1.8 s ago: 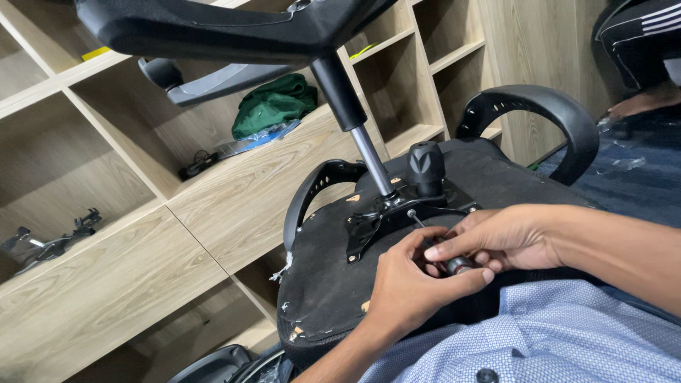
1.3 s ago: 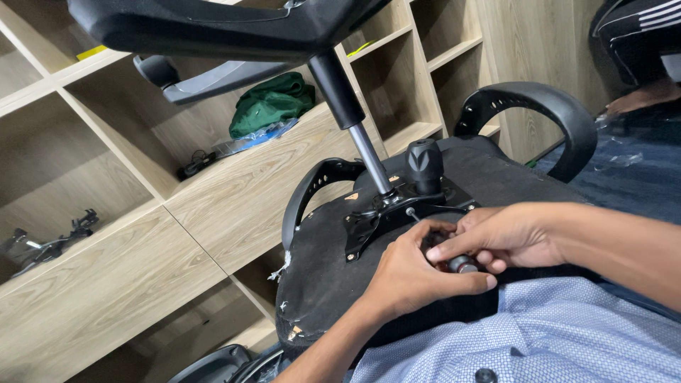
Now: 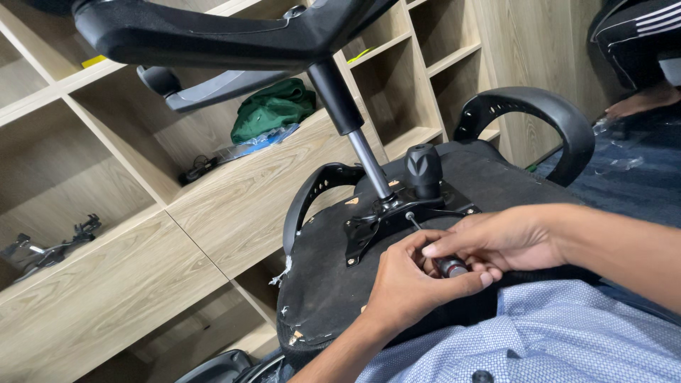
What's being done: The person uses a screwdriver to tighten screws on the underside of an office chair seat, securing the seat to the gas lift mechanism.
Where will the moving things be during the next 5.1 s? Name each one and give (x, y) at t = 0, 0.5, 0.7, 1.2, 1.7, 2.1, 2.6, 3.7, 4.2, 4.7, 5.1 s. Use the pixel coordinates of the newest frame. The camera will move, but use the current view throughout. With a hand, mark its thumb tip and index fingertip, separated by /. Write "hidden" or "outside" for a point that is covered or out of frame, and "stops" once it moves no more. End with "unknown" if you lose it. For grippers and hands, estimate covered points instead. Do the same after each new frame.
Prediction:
black and red screwdriver: (439, 254) (437, 254) (439, 253) (443, 244) (440, 244) (439, 241) (443, 242) (429, 234) (439, 242) stops
left hand: (482, 279)/(462, 249) (480, 279)/(459, 242) (484, 280)/(459, 241) (477, 274)/(455, 233) (477, 271)/(458, 235) (468, 261)/(457, 231) (472, 263)/(457, 232) (458, 240)/(435, 211) (472, 252)/(433, 219) (477, 253)/(433, 220) (478, 250)/(437, 216)
right hand: (429, 246)/(447, 264) (437, 245)/(453, 255) (445, 243)/(448, 258) (443, 230)/(451, 243) (449, 228)/(452, 248) (442, 218)/(444, 244) (420, 229)/(442, 259) (442, 222)/(445, 244) (432, 230)/(439, 245) (436, 230)/(442, 245) (448, 223)/(447, 242)

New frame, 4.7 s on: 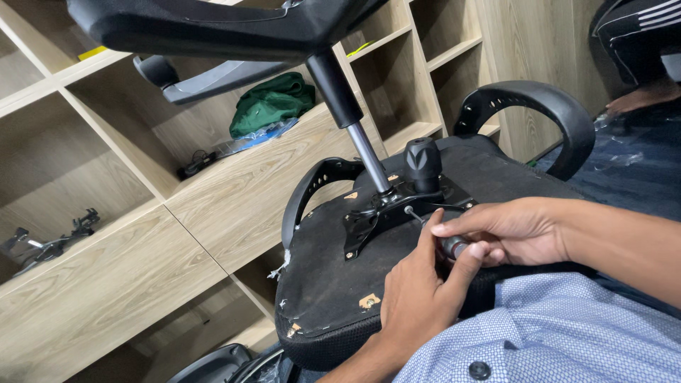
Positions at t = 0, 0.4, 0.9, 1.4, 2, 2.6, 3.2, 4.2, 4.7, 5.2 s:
left hand: (479, 250)/(435, 216) (480, 247)/(439, 212) (482, 251)/(437, 216) (484, 254)/(441, 215) (485, 257)/(445, 213) (481, 251)/(443, 221) (483, 253)/(450, 235) (472, 249)/(438, 216) (474, 252)/(447, 225) (474, 252)/(448, 226)
right hand: (438, 226)/(443, 241) (450, 220)/(449, 238) (448, 223)/(448, 238) (449, 225)/(453, 237) (448, 229)/(450, 238) (437, 223)/(446, 243) (442, 216)/(449, 240) (451, 214)/(454, 233) (447, 214)/(449, 234) (445, 208)/(451, 233)

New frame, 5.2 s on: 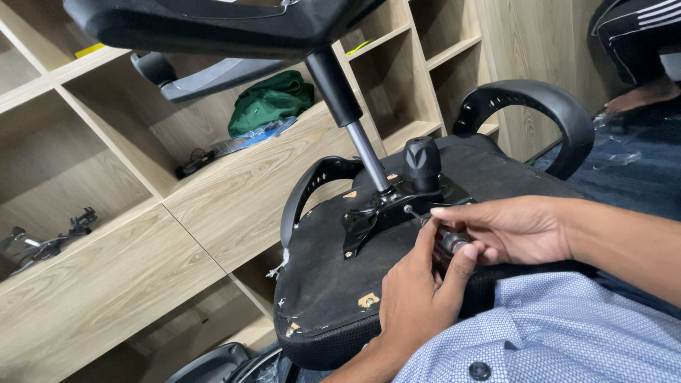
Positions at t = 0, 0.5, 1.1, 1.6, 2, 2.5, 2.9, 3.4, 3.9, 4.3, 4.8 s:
right hand: (443, 206)/(449, 231) (445, 215)/(450, 236) (450, 212)/(449, 230) (441, 209)/(443, 232) (441, 223)/(444, 237) (443, 224)/(441, 238) (445, 222)/(445, 237) (446, 224)/(453, 235) (441, 224)/(443, 235) (447, 221)/(448, 232) (451, 216)/(445, 235)

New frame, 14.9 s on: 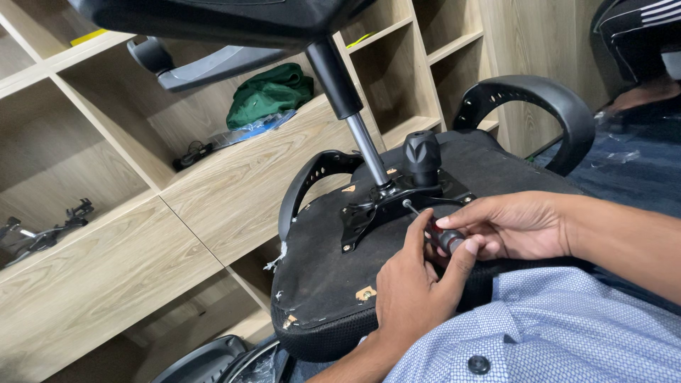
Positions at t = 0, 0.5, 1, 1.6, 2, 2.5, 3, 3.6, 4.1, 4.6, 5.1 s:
left hand: (474, 247)/(428, 217) (471, 248)/(429, 214) (474, 247)/(429, 217) (475, 248)/(434, 223) (477, 250)/(435, 224) (475, 250)/(433, 225) (476, 249)/(435, 224) (479, 245)/(440, 227) (475, 245)/(437, 227) stops
right hand: (443, 219)/(441, 237) (442, 220)/(446, 231) (439, 216)/(444, 233) (433, 217)/(438, 234) (435, 219)/(439, 238) (441, 221)/(439, 235) (435, 224)/(440, 238) (430, 220)/(438, 241) stops

